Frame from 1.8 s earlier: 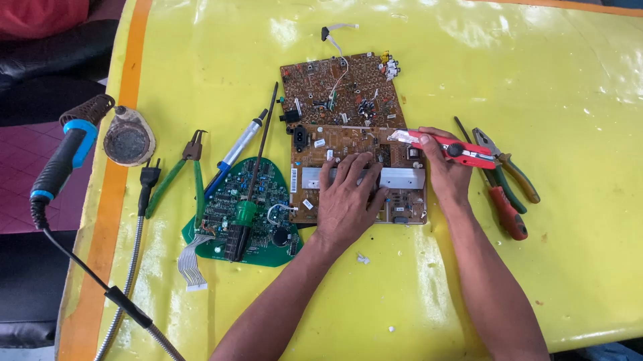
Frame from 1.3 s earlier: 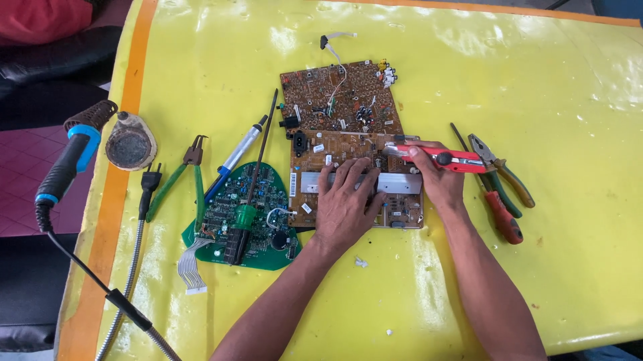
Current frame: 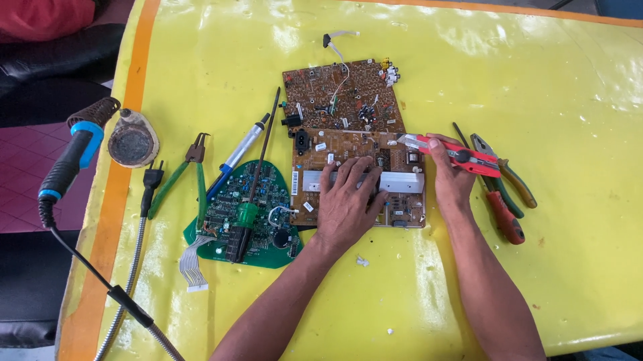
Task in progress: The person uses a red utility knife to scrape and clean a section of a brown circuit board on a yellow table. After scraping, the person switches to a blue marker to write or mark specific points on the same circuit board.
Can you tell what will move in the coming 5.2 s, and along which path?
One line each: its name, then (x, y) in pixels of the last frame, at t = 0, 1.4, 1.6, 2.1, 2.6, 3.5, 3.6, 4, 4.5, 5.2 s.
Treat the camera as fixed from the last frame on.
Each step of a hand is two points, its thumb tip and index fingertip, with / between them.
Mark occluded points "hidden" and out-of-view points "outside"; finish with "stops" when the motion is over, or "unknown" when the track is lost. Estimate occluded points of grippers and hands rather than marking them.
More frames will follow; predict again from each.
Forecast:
red utility knife: (454, 153) (431, 183) (425, 186) (427, 164) (407, 163) (391, 164) (388, 163) (395, 160) (450, 141) (451, 151)
right hand: (434, 145)/(432, 141) (425, 192)/(404, 158) (427, 193)/(398, 164) (420, 181)/(414, 147) (417, 179)/(406, 160) (403, 182)/(394, 161) (400, 183)/(393, 161) (406, 175)/(400, 154) (467, 125)/(440, 106) (424, 146)/(422, 129)

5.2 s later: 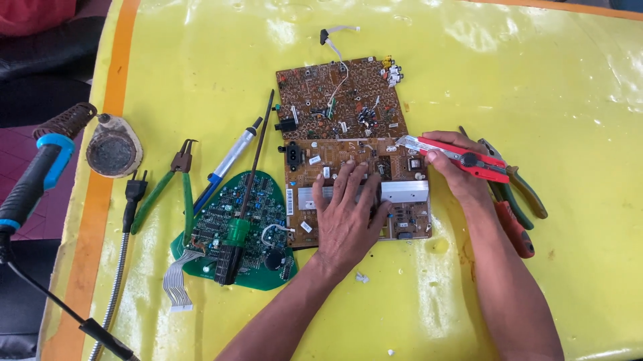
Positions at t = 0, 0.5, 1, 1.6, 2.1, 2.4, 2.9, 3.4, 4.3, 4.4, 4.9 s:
red utility knife: (457, 157) (454, 160) (459, 155) (436, 163) (437, 160) (442, 163) (451, 163) (449, 165) stops
left hand: (388, 201)/(376, 178) (374, 167)/(342, 144) (369, 166)/(356, 162) (367, 144)/(357, 138) (364, 143)/(359, 141) (361, 148)/(355, 145) stops
right hand: (428, 152)/(426, 133) (425, 153)/(423, 136) (434, 144)/(432, 127) (411, 150)/(413, 133) (413, 146)/(416, 130) (408, 152)/(410, 137) (425, 152)/(420, 139) (425, 153)/(419, 142) (421, 153)/(415, 140) stops

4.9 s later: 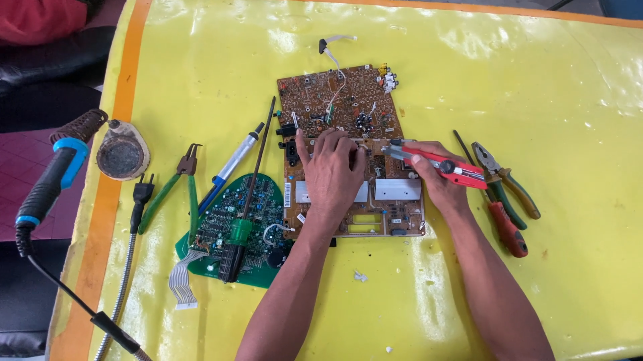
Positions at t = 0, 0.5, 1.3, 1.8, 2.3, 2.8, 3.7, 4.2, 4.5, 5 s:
left hand: (359, 150)/(353, 150) (358, 150)/(355, 150) (361, 150)/(356, 149) (330, 156)/(325, 139) (329, 173)/(331, 152) (323, 174)/(327, 163) stops

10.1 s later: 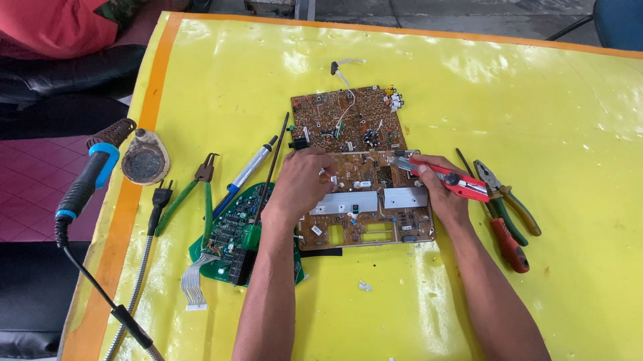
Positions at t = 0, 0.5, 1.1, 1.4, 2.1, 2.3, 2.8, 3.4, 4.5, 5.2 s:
red utility knife: (444, 176) (442, 176) (441, 176) (441, 177) (396, 182) (405, 160) (395, 193) (391, 184) (399, 182) (401, 181)
brown circuit board with silver heat sinks: (364, 199) (364, 198) (366, 197) (366, 196) (364, 196) (365, 194) (365, 187) stops
left hand: (332, 186)/(333, 177) (332, 186)/(333, 176) (327, 185)/(323, 153) (310, 179)/(306, 154) (316, 174)/(306, 146) (318, 171)/(305, 137) (317, 161)/(301, 136) (326, 173)/(303, 144) (328, 169)/(305, 148) (329, 169)/(304, 147)
right hand: (419, 165)/(411, 155) (417, 165)/(410, 154) (412, 166)/(410, 153) (418, 165)/(417, 150) (377, 166)/(377, 151) (387, 147)/(385, 129) (376, 179)/(374, 164) (365, 170)/(366, 164) (376, 168)/(373, 165) (378, 169)/(373, 167)

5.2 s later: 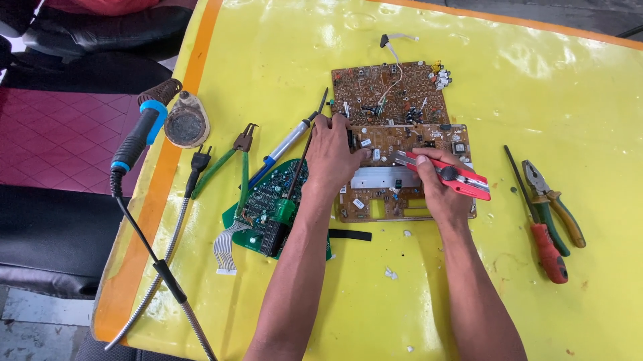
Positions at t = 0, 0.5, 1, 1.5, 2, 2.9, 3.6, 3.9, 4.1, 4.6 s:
left hand: (367, 152)/(344, 127) (369, 153)/(350, 127) (367, 153)/(364, 137) (368, 159)/(368, 139) (367, 159)/(371, 140) (368, 158)/(370, 138) (368, 158)/(367, 137) (367, 157)/(366, 137) (356, 165)/(370, 146) (370, 167)/(376, 135)

